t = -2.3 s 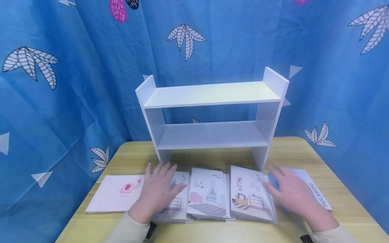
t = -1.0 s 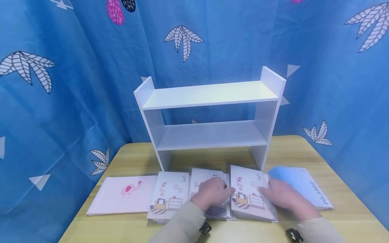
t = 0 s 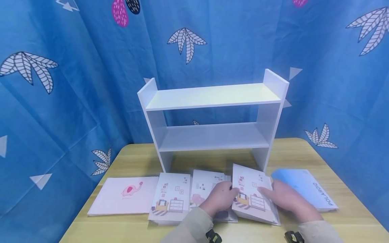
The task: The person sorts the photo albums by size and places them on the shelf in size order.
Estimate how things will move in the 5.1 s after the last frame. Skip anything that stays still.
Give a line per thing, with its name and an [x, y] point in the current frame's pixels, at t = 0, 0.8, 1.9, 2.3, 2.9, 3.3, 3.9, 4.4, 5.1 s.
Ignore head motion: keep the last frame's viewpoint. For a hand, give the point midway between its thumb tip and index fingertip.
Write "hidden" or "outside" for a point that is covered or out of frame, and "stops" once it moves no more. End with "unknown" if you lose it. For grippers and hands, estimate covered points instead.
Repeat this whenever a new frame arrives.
white photo album with yellow armchair cover: [253, 194] [251, 191] [234, 173] [220, 162] [192, 136] [187, 130] [178, 131] stops
left hand: [236, 191] [232, 190] [213, 173] [199, 161] [172, 134] [171, 135] [163, 138] [167, 140] [185, 168]
right hand: [261, 188] [260, 183] [246, 168] [230, 153] [202, 132] [199, 124] [186, 130] [189, 130] [213, 169]

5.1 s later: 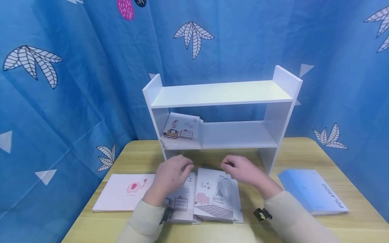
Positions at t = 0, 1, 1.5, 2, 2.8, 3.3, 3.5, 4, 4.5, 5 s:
white photo album with canopy and rug cover: [216, 195] [219, 197] [222, 195] [225, 187] [229, 185] [231, 176] [234, 170] [228, 142] [224, 128] [220, 127]
left hand: [190, 167] [194, 190] [203, 194] [204, 183] [205, 184] [209, 176] [209, 170] [207, 140] [205, 125] [205, 123]
right hand: [219, 168] [237, 183] [239, 186] [239, 181] [246, 184] [248, 173] [245, 161] [244, 136] [238, 122] [232, 121]

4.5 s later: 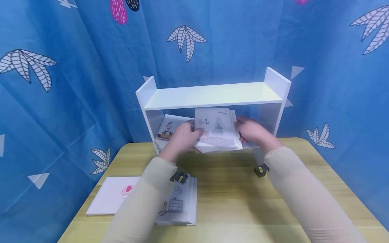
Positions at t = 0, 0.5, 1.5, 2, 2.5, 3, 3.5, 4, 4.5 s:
white photo album with canopy and rug cover: [216, 129] [213, 128] [210, 131] stops
white photo album with yellow armchair cover: [178, 202] [178, 202] [178, 202] [178, 202] [178, 202] [178, 202] [178, 202] [173, 195] [172, 195]
left hand: [199, 126] [199, 124] [196, 128] [195, 130] [186, 139] [174, 157] [154, 165] [147, 184] [159, 192]
right hand: [231, 123] [226, 122] [223, 128] [228, 128] [225, 139] [207, 174] [199, 183] [198, 188] [197, 189]

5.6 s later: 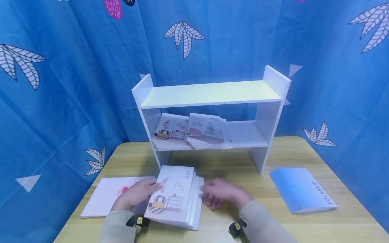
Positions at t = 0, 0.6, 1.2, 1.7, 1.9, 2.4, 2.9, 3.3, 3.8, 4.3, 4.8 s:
white photo album with yellow armchair cover: [174, 196] [180, 190] [194, 189] [201, 184] [206, 171] [224, 132] [235, 122] [237, 122] stops
left hand: [161, 185] [166, 183] [178, 183] [179, 181] [184, 172] [210, 134] [225, 123] [229, 125] [235, 125] [230, 129] [225, 136]
right hand: [199, 195] [197, 187] [206, 184] [214, 176] [219, 165] [238, 123] [238, 114] [238, 119] [235, 121] [234, 126] [233, 132]

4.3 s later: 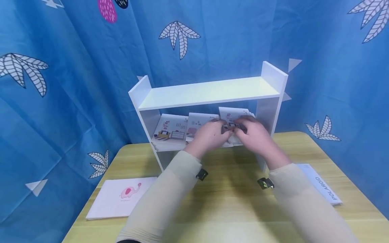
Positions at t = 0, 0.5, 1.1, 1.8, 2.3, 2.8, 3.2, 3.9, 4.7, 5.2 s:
pink elephant photo album: [120, 197] [120, 197] [120, 197] [125, 197] [129, 199] [133, 202] [136, 202] [140, 200] [156, 184] [167, 161]
left hand: [229, 128] [223, 135] [183, 165] [101, 185] unknown
right hand: [232, 124] [231, 131] [200, 171] [161, 202] [158, 202] [160, 201] [164, 199] [165, 198] [180, 171] [196, 137]

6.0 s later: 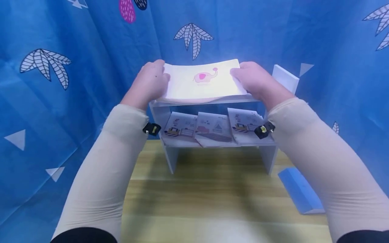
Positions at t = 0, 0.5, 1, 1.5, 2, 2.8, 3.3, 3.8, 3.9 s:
pink elephant photo album: [201, 82] [199, 84] [198, 88] [193, 90] stops
blue Polaroid photo album: [302, 192] [302, 192] [302, 192] [302, 192] [302, 192] [305, 184] [297, 187] stops
left hand: [162, 67] [177, 87] [181, 88] [187, 98] [202, 145] [228, 176] stops
right hand: [229, 72] [223, 74] [218, 79] [228, 105] [259, 166] [312, 176] [306, 181] [308, 186] [308, 186]

